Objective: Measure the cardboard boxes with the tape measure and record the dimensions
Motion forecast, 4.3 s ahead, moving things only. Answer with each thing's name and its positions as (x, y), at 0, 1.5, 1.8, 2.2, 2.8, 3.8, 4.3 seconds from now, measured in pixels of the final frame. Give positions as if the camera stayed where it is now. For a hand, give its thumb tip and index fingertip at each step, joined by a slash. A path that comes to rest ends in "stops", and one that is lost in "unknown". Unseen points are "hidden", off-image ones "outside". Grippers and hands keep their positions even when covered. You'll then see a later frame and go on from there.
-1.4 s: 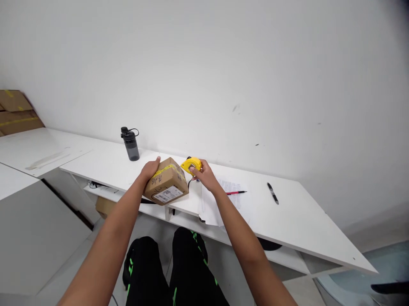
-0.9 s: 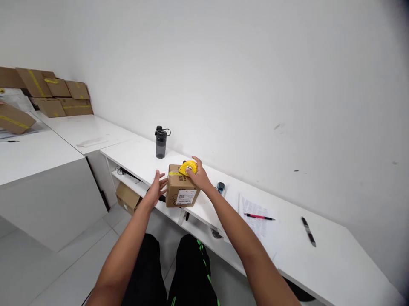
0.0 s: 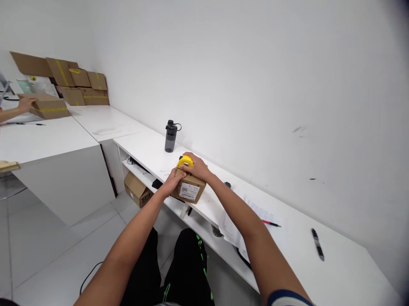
small cardboard box with yellow tape and label: (190, 186) (193, 186) (196, 189) (196, 189) (194, 187) (197, 182) (211, 175)
yellow tape measure: (186, 162) (189, 161) (199, 164) (197, 163) (224, 189) (195, 151) (337, 263)
left hand: (185, 172)/(183, 168) (185, 172)/(182, 162) (187, 173)/(188, 166) (190, 170)/(191, 163) (193, 173)/(191, 167) (195, 166)/(188, 152) (209, 160)/(203, 155)
right hand: (182, 165)/(182, 155) (186, 166)/(184, 155) (196, 168)/(197, 159) (194, 167)/(195, 158) (220, 193)/(224, 184) (189, 151)/(199, 151) (347, 255)/(341, 257)

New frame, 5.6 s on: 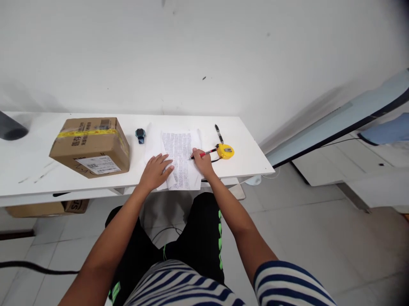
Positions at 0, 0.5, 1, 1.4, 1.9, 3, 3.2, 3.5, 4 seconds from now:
small cardboard box with yellow tape and label: (93, 147) (93, 147) (93, 147) (93, 147) (93, 147) (93, 147) (93, 147) (93, 147) (95, 163)
yellow tape measure: (225, 151) (225, 151) (225, 151) (225, 151) (225, 151) (225, 151) (225, 150) (220, 155) (142, 117)
red pen: (203, 155) (202, 154) (203, 154) (203, 155) (203, 155) (183, 161) stops
left hand: (172, 167)/(172, 161) (173, 167)/(174, 161) (173, 168)/(174, 163) (173, 169)/(173, 165) (172, 169)/(174, 165) (170, 170)/(171, 160) (157, 172)/(156, 161) (40, 156)/(14, 152) (51, 155)/(49, 143)
right hand: (194, 149)/(191, 157) (192, 152)/(193, 161) (193, 152)/(193, 161) (193, 153)/(194, 161) (193, 153)/(194, 162) (204, 150)/(206, 139) (224, 147)/(231, 146) (214, 155)/(223, 152) (132, 127)/(151, 105)

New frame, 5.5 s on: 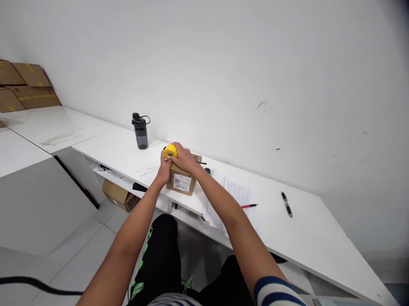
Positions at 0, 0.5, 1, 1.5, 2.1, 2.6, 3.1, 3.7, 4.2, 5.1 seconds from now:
small cardboard box with yellow tape and label: (183, 177) (182, 173) (183, 186) (183, 183) (184, 185) (176, 186) (183, 187) (186, 190) (187, 185) (184, 178)
yellow tape measure: (171, 151) (196, 147) (181, 154) (201, 176) (178, 156) (195, 157) (175, 167) (178, 169) (213, 175) (219, 162)
left hand: (171, 160)/(166, 150) (171, 161)/(170, 153) (174, 163)/(167, 152) (174, 164)/(178, 158) (174, 163)/(178, 158) (152, 181)/(159, 182) (172, 180)/(163, 171) (173, 180)/(170, 168) (173, 178)/(172, 168) (174, 176)/(166, 165)
right hand: (170, 157)/(171, 145) (194, 148)/(200, 141) (179, 156)/(181, 144) (199, 179)/(198, 166) (176, 160)/(177, 147) (196, 155)/(197, 147) (176, 169)/(175, 154) (181, 177)/(176, 161) (213, 182)/(211, 169) (214, 163)/(230, 151)

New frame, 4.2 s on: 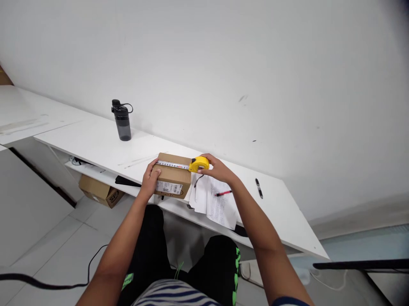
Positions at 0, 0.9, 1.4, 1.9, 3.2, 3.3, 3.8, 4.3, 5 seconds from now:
small cardboard box with yellow tape and label: (173, 176) (170, 169) (174, 152) stops
yellow tape measure: (199, 164) (202, 150) (268, 201) (250, 188) (257, 194) stops
red pen: (223, 193) (223, 193) (223, 193) (223, 193) (244, 197) (246, 197) stops
left hand: (159, 169)/(158, 159) (160, 167)/(152, 157) (188, 162)/(177, 149) (213, 196)/(214, 188) stops
right hand: (198, 171)/(197, 159) (200, 153)/(214, 142) (272, 199)/(285, 200) (251, 189)/(251, 183) (236, 190)/(235, 199) (237, 190)/(235, 198) (237, 190)/(235, 198) (238, 190)/(237, 199) (239, 191)/(239, 200)

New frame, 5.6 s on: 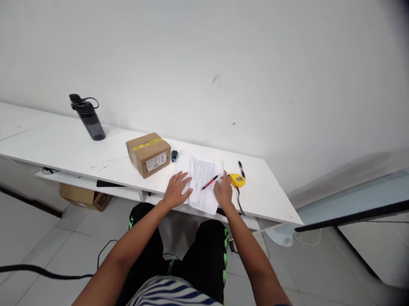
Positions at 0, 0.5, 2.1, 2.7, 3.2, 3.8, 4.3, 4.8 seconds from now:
small cardboard box with yellow tape and label: (148, 154) (150, 157) hidden (160, 172) (156, 172) (150, 180) stops
yellow tape measure: (237, 180) (235, 183) (182, 160) (148, 151) (155, 148) (138, 153) (141, 155) (138, 156)
left hand: (191, 190)/(191, 180) (139, 153)/(130, 149) unknown
right hand: (219, 181)/(223, 173) (230, 181)/(237, 187) (180, 164)/(177, 154) (148, 157)/(145, 144) (151, 148)/(157, 139) (136, 157)/(135, 145) (136, 159)/(142, 143) (136, 156)/(135, 147)

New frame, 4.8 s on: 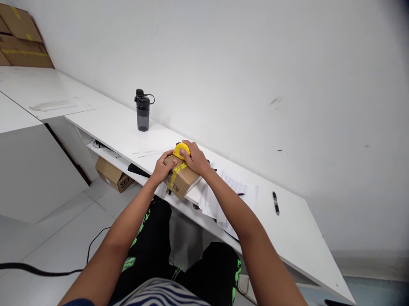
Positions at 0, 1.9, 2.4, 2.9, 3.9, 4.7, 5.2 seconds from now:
small cardboard box with yellow tape and label: (183, 177) (176, 174) (182, 170) (176, 174) (178, 169) (179, 171) (186, 153)
yellow tape measure: (181, 150) (200, 142) (199, 150) (172, 146) (205, 161) (178, 142) (284, 224)
left hand: (176, 161)/(175, 152) (159, 168)/(154, 166) (165, 158)/(160, 156) (170, 160)/(162, 151) (166, 157)/(167, 149) (166, 152)/(164, 141) (173, 140)/(173, 134)
right hand: (182, 151)/(181, 142) (195, 146)/(202, 134) (195, 150)/(207, 140) (170, 152)/(173, 137) (204, 166)/(199, 154) (178, 148)/(181, 130) (290, 224)/(294, 224)

